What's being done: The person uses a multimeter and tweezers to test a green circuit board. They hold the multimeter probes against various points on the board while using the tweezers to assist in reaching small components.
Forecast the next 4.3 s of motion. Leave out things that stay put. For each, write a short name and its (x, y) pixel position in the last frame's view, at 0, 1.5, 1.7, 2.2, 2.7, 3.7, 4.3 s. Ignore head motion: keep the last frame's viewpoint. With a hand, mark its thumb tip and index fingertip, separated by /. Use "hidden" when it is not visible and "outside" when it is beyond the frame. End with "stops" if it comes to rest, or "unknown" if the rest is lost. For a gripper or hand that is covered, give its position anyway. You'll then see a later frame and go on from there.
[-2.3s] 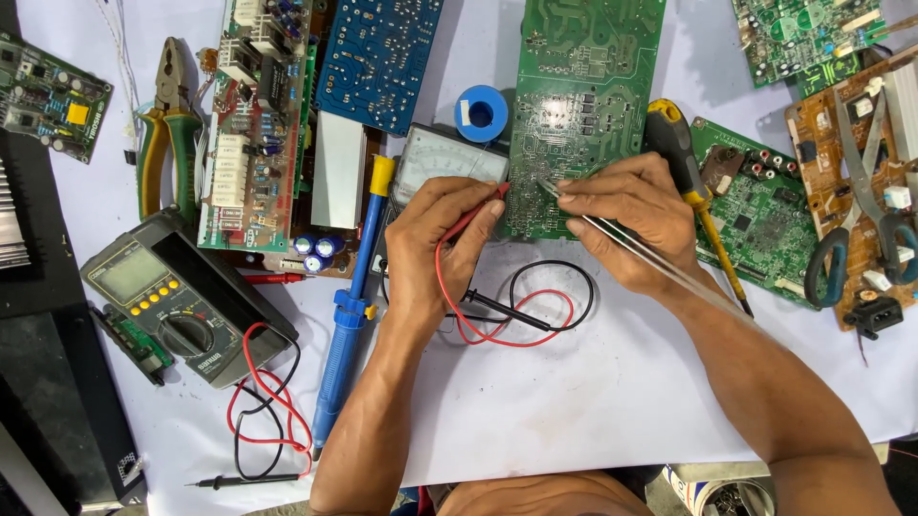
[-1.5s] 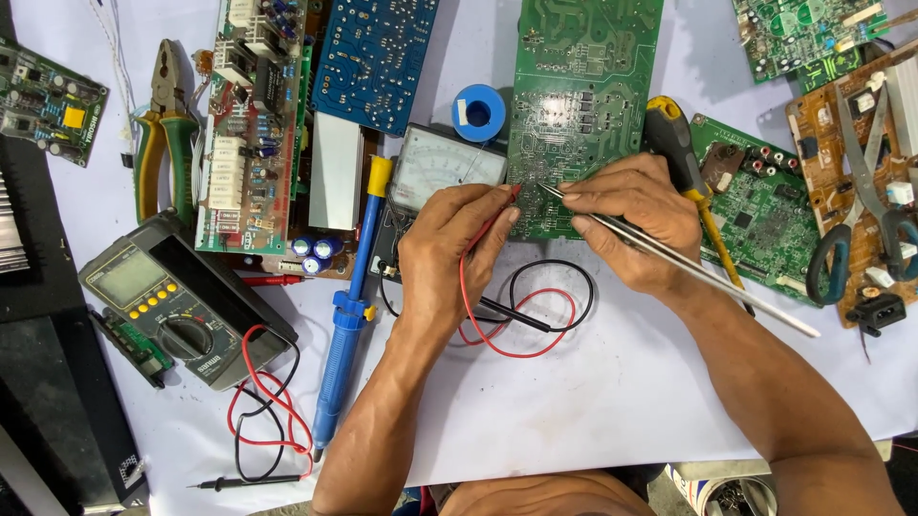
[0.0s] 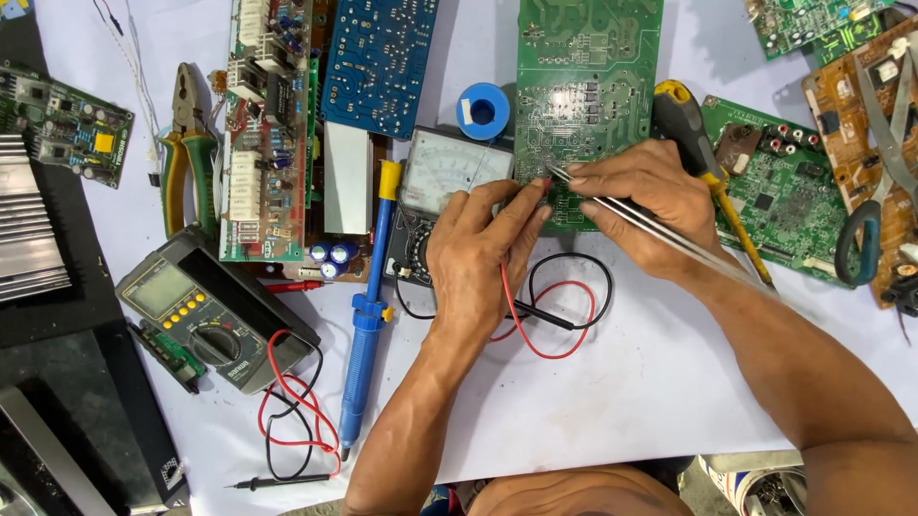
long metal tweezers: (677, 244) (675, 250) (684, 250) (685, 241) (695, 244) (708, 242) (717, 234)
red multimeter probe: (525, 209) (521, 212) (512, 215) (503, 211) (497, 221) (495, 232) (502, 229)
left hand: (545, 203)/(542, 180) (539, 201)/(539, 179) (533, 202)/(534, 182) (523, 197)/(520, 181) (519, 211)/(522, 195) (519, 229)/(525, 215) (526, 224)/(529, 208)
right hand: (579, 199)/(572, 185) (577, 200)/(575, 190) (584, 201)/(581, 194) (577, 204)/(571, 195) (577, 212)/(570, 200) (580, 224)/(573, 220) (587, 222)/(579, 217)

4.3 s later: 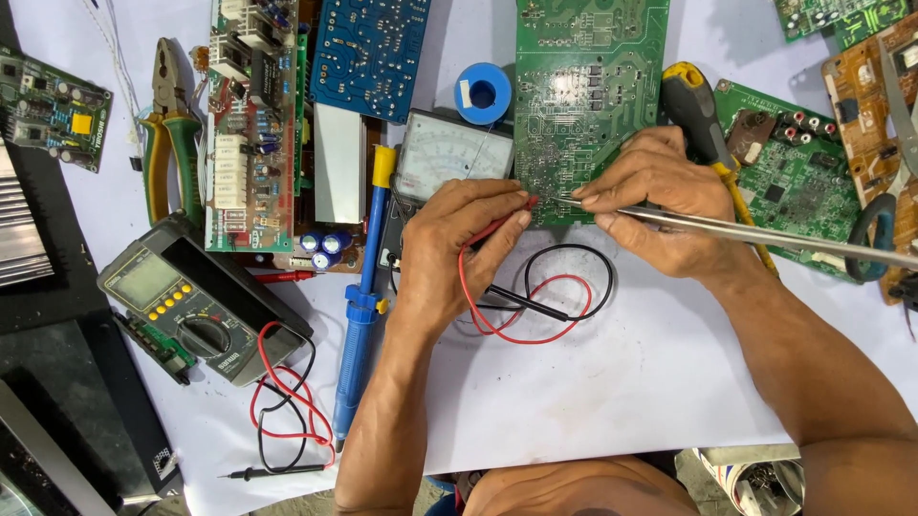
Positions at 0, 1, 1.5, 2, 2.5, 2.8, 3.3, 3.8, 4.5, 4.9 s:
long metal tweezers: (729, 231) (726, 232) (708, 230) (722, 228) (710, 235) (692, 238) (704, 236) (676, 244) (668, 237) (692, 239)
red multimeter probe: (501, 222) (492, 224) (481, 222) (492, 218) (493, 213) (505, 210) (508, 208) (519, 207) stops
left hand: (527, 216)/(530, 200) (517, 217)/(523, 208) (509, 216)/(513, 204) (518, 213)/(519, 199) (520, 205)/(520, 192) (529, 198)/(526, 179) (533, 192)/(528, 176) (534, 195)/(534, 169) stops
right hand: (590, 215)/(582, 210) (585, 215)/(579, 210) (575, 221)/(566, 215) (579, 214)/(574, 206) (575, 211)/(572, 204) (577, 201)/(574, 189) (585, 186)/(585, 176) (579, 196)/(578, 179) (575, 186)/(574, 160) (581, 191)/(582, 170)

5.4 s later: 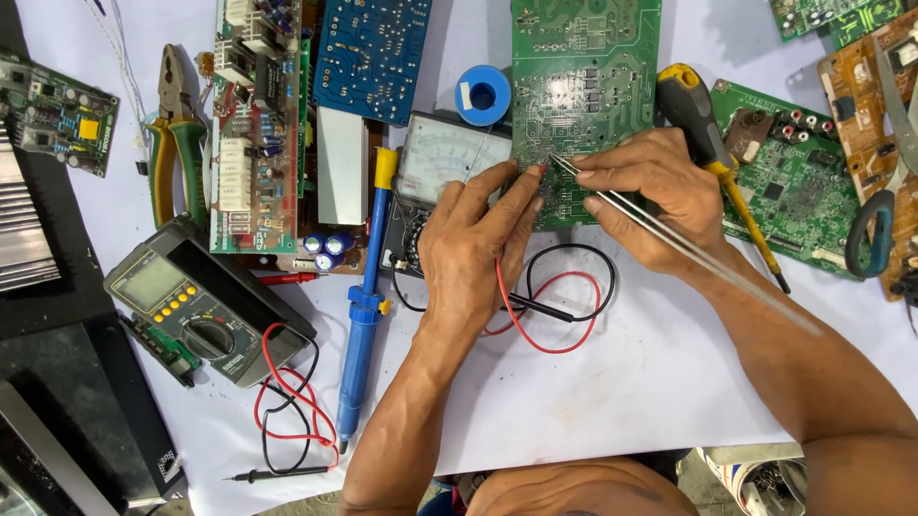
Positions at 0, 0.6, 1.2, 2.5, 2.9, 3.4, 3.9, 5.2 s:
long metal tweezers: (683, 244) (702, 238) (695, 243) (694, 241) (689, 242) (706, 249) (714, 245) (691, 256)
red multimeter probe: (521, 205) (521, 204) (523, 207) (538, 252) (538, 252) (548, 243) (519, 226) (515, 202)
left hand: (536, 195)/(539, 169) (535, 191)/(538, 165) (539, 194)/(541, 169) outside outside (560, 268)/(556, 236) (523, 246)/(548, 223) (539, 202)/(546, 185)
right hand: (582, 194)/(580, 179) (592, 190)/(587, 180) (592, 194)/(588, 186) (594, 197)/(597, 184) (588, 196)/(592, 184) (590, 210)/(589, 196) stops

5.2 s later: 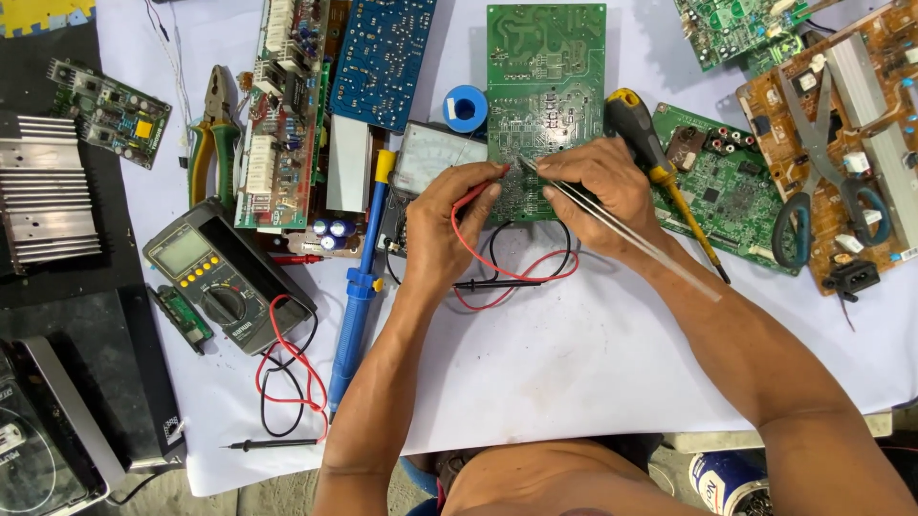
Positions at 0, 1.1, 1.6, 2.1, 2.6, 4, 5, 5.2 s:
long metal tweezers: (620, 228) (631, 230) (634, 236) (632, 225) (632, 219) (644, 210) (647, 213) (652, 218)
red multimeter probe: (482, 186) (486, 189) (491, 180) (485, 181) (481, 181) (476, 185) (484, 216) (485, 220)
left hand: (498, 183)/(503, 168) (506, 185)/(508, 163) (511, 174)/(515, 154) (505, 173)/(509, 153) (502, 174)/(506, 155) (495, 178)/(498, 165) (500, 200)/(505, 189) (506, 205)/(511, 198)
right hand: (543, 185)/(539, 177) (550, 191)/(547, 181) (565, 178)/(562, 171) (552, 179)/(549, 169) (547, 183)/(543, 172) (548, 185)/(546, 175) (546, 196)/(545, 194) (547, 202)/(546, 199)

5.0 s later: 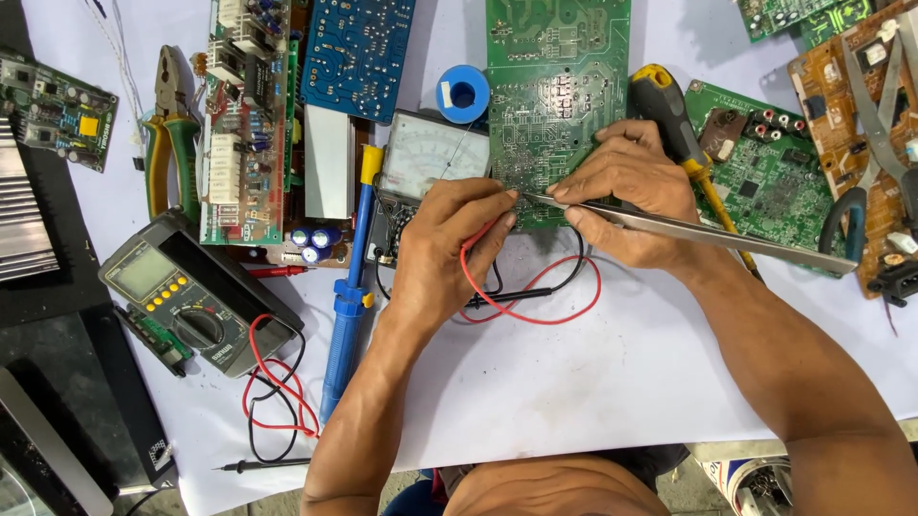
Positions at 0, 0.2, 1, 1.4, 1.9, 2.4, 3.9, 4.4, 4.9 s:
long metal tweezers: (686, 231) (692, 237) (688, 229) (671, 232) (653, 235) (661, 235) (656, 231) (660, 228) (653, 236)
red multimeter probe: (488, 228) (488, 232) (479, 223) (485, 214) (487, 211) (481, 212) (471, 210) (470, 210) (469, 202)
left hand: (507, 212)/(514, 201) (514, 219)/(520, 212) (502, 207)/(506, 206) (505, 198)/(509, 187) (509, 197)/(510, 185) (505, 196)/(507, 185) (496, 194)/(495, 185) (492, 194)/(492, 193) (493, 191)/(492, 185)
right hand: (562, 208)/(560, 203) (563, 215)/(561, 210) (559, 205)/(557, 196) (555, 198)/(555, 186) (557, 187)/(558, 173) (561, 187)/(559, 180) (552, 198)/(550, 184) (549, 208)/(540, 192) (552, 196)/(543, 177)

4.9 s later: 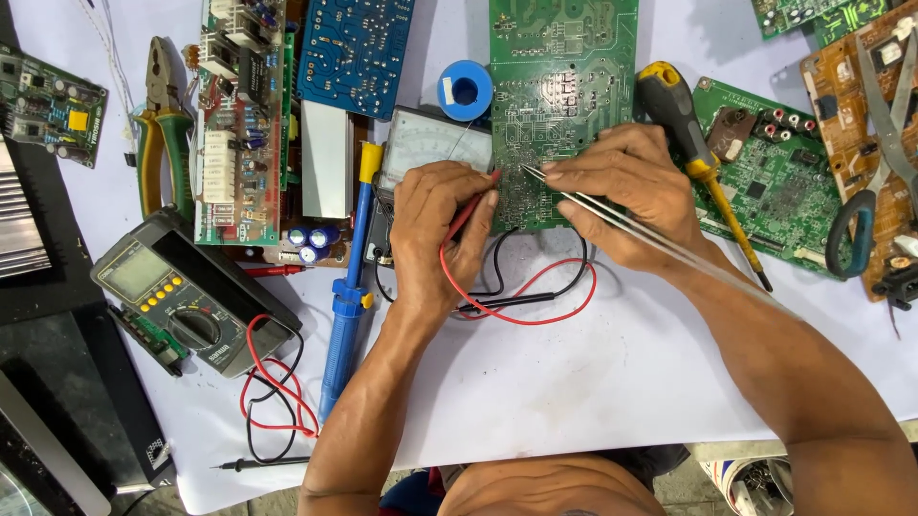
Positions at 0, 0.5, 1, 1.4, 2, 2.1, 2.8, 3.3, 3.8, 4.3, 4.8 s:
long metal tweezers: (660, 241) (668, 244) (674, 237) (677, 237) (641, 244) (651, 246) (658, 239) (645, 241) (648, 243) (661, 231) (664, 241)
right hand: (557, 199)/(548, 179) (565, 192)/(560, 183) (564, 194)/(560, 181) (561, 199)/(557, 185) (559, 192)/(555, 171) (554, 203)/(550, 186) (557, 192)/(554, 177) (561, 185)/(562, 165) (557, 193)/(557, 175) (567, 185)/(566, 172) (560, 193)/(557, 180)

